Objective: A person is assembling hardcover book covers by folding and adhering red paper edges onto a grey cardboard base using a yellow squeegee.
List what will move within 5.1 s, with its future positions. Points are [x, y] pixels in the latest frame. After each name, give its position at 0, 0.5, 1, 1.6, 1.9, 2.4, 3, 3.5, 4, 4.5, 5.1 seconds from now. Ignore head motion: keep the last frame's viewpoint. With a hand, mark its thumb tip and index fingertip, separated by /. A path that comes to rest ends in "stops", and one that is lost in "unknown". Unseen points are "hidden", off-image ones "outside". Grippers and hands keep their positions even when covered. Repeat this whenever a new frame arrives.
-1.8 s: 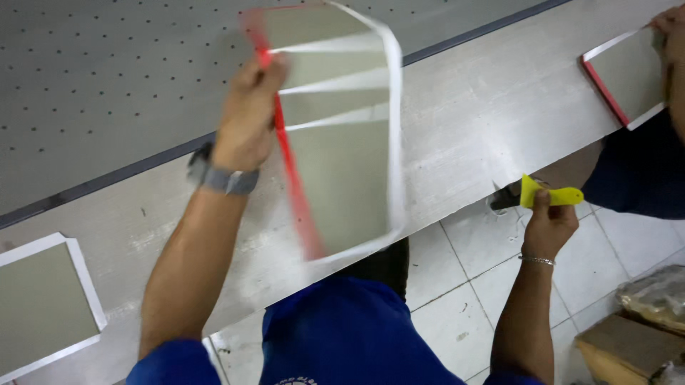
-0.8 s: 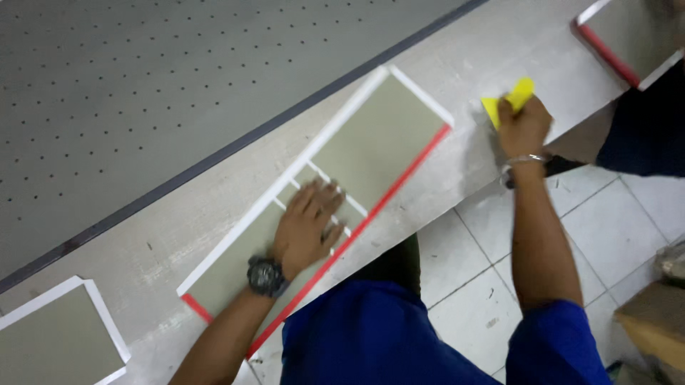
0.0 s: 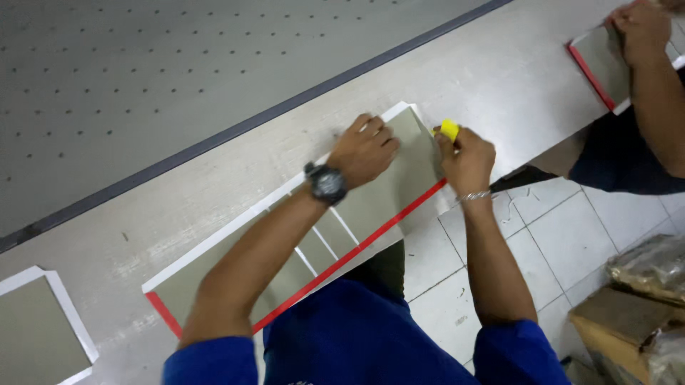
yellow plastic squeegee: [447, 130] [428, 166] [443, 133] [458, 95] [387, 90] [414, 152] [379, 129] [430, 117] [354, 148] [443, 95] [297, 128]
grey cardboard cover with red paper: [301, 229] [299, 232] [302, 229] [301, 229] [302, 210] [295, 195] [288, 198] [284, 204] [335, 180] [329, 186] [318, 189]
left hand: [395, 154]/[393, 142] [402, 130]/[416, 125] [389, 118]/[404, 105] [364, 185]/[335, 145] [373, 171]/[327, 124] [376, 172]/[352, 140] [361, 190]/[344, 150] [294, 202]/[263, 153] [340, 176]/[317, 144] [325, 198]/[308, 160] [261, 202]/[236, 168]
right hand: [438, 138]/[437, 133] [425, 174]/[425, 170] [435, 140]/[432, 135] [450, 104]/[454, 89] [382, 113]/[384, 101] [424, 164]/[410, 155] [384, 142]/[380, 133] [426, 121]/[421, 111] [362, 157]/[347, 157] [438, 105]/[442, 105] [293, 139]/[284, 138]

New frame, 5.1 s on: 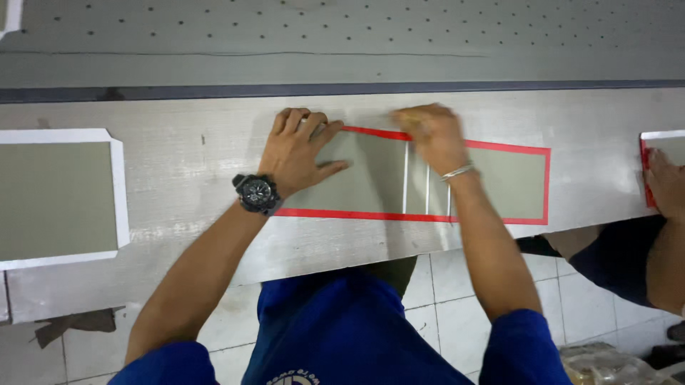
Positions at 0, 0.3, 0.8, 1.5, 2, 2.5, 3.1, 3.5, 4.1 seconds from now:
yellow plastic squeegee: [412, 114] [367, 171] [316, 124] [558, 186] [614, 133] outside [439, 143] [505, 192] [546, 179]
grey cardboard cover with red paper: [413, 176] [402, 176] [393, 183] [434, 185] [432, 131] outside outside stops
grey cardboard cover with red paper: [51, 199] [51, 199] [51, 199] [51, 199] [51, 199] outside [299, 195] [391, 203] [438, 189]
grey cardboard cover with red paper: [6, 15] [6, 15] [6, 15] [6, 15] [6, 15] [6, 15] [6, 15] outside [2, 174]
left hand: [345, 167]/[340, 125] [340, 167]/[336, 132] [272, 146]/[264, 110] [324, 147]/[300, 125] [169, 83]/[145, 67] outside [365, 209]/[351, 183] [352, 37]/outside [44, 170]/outside
right hand: [402, 123]/[395, 118] [376, 172]/[363, 168] [329, 136]/[328, 125] [551, 177]/[556, 186] [611, 136]/[610, 141] outside [440, 140]/[444, 120] [506, 187]/[506, 170] [543, 178]/[544, 165]

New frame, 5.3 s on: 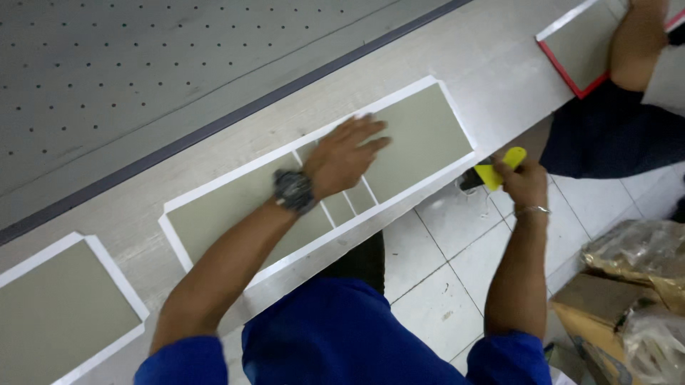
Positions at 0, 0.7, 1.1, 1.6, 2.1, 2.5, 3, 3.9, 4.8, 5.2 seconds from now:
yellow plastic squeegee: [500, 169] [505, 141] [452, 62] [482, 123] [427, 103] [468, 120] [470, 86] [487, 160] [425, 63] [422, 67]
grey cardboard cover with red paper: [323, 189] [314, 191] [311, 199] [308, 197] [304, 203] [306, 202] [305, 201] [303, 198] [309, 193] [309, 196]
left hand: [374, 154]/[384, 137] [395, 161]/[401, 131] [393, 163]/[397, 134] [396, 156]/[399, 132] [399, 154]/[399, 132] [388, 141]/[392, 130] [373, 144]/[345, 107] [369, 156]/[326, 124] [369, 154]/[337, 114] [369, 152]/[341, 115]
right hand: [499, 163]/[502, 169] [499, 130]/[504, 132] [446, 62]/[448, 58] [465, 124]/[469, 125] [426, 114]/[427, 106] [465, 123]/[464, 118] [460, 88]/[461, 83] [484, 163]/[487, 156] [418, 67]/[422, 61] [416, 67]/[426, 69]

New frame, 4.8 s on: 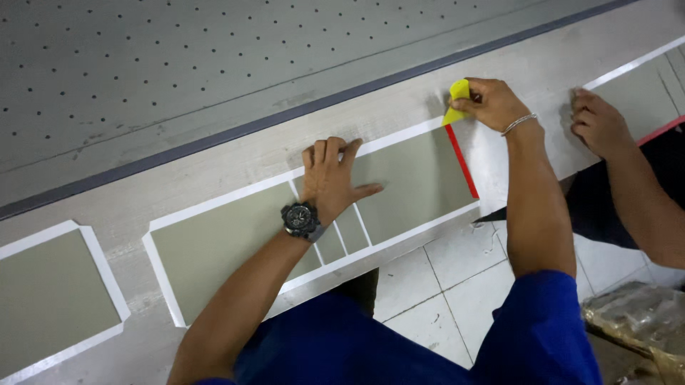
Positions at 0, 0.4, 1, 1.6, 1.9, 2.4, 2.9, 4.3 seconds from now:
yellow plastic squeegee: [457, 103] [454, 107] [450, 108] [434, 113] [440, 157] [442, 135] [367, 165] [372, 140]
left hand: [383, 190]/[358, 143] [383, 186]/[361, 144] [379, 187]/[359, 149] [382, 188]/[365, 161] [380, 187]/[365, 162] [369, 213]/[360, 170] [369, 212]/[359, 176] [293, 191]/[289, 175]
right hand: [450, 106]/[455, 100] [447, 106]/[458, 110] [444, 111]/[451, 104] [430, 126]/[431, 120] [443, 165]/[436, 162] [446, 144]/[436, 136] [373, 173]/[372, 167] [384, 142]/[383, 138]

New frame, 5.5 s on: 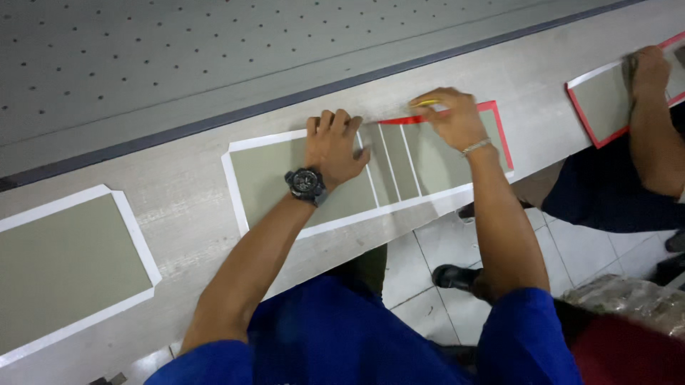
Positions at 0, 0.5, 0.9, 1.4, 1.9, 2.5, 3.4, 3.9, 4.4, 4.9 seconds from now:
yellow plastic squeegee: [425, 104] [405, 163] [417, 119] [375, 112] [326, 173] [300, 153] [338, 124] [544, 140] [561, 160] [426, 217]
grey cardboard cover with red paper: [370, 169] [371, 173] [370, 174] [367, 174] [367, 173] [368, 176] [382, 172] [382, 171] [364, 112] [371, 209]
left hand: [367, 147]/[360, 124] [366, 168]/[358, 138] [358, 174]/[354, 146] [314, 180]/[289, 140] [311, 186]/[292, 150] [298, 209]/[287, 171] [302, 210]/[281, 198] [405, 170]/[385, 118] [359, 120]/[366, 127] [406, 251]/[407, 245]
right hand: [417, 110]/[414, 106] [419, 158]/[405, 153] [416, 125]/[418, 118] [366, 119]/[363, 116] [337, 175]/[323, 177] [307, 159]/[302, 154] [345, 134]/[344, 129] [545, 139]/[548, 138] [557, 156]/[557, 149] [426, 218]/[428, 215]

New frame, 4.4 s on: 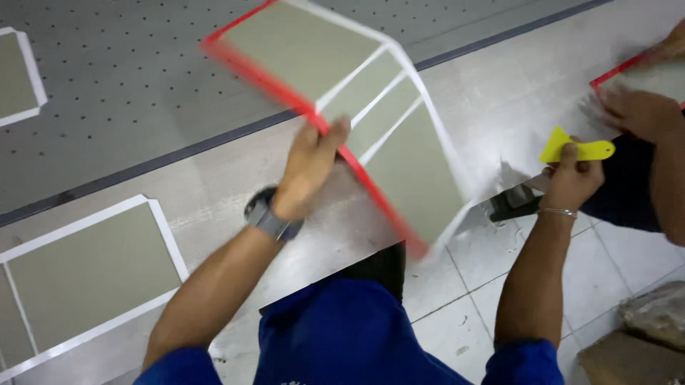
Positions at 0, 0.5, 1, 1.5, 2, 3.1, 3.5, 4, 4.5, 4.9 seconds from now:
yellow plastic squeegee: [575, 149] [430, 213] [490, 194] [494, 172] [488, 166] [447, 111] [531, 169] [493, 127] [495, 117] [460, 165]
grey cardboard cover with red paper: [351, 112] [372, 206] [333, 205] [319, 211] [320, 213] [317, 211] [330, 196] [336, 193] [333, 194] [329, 192]
left hand: [346, 119]/[355, 126] [407, 246]/[410, 240] [359, 210]/[367, 175] [435, 155]/[450, 121] [442, 151]/[449, 130] [382, 169]/[343, 136] [406, 172]/[381, 139] [414, 172]/[397, 138] [412, 175]/[398, 153] [412, 174]/[400, 154]
right hand: [570, 145]/[570, 138] [430, 213]/[432, 210] [486, 193]/[485, 188] [490, 169]/[494, 171] [488, 164]/[488, 163] [437, 118]/[439, 111] [516, 176]/[517, 169] [492, 134]/[493, 125] [486, 125]/[490, 118] [460, 167]/[461, 166]

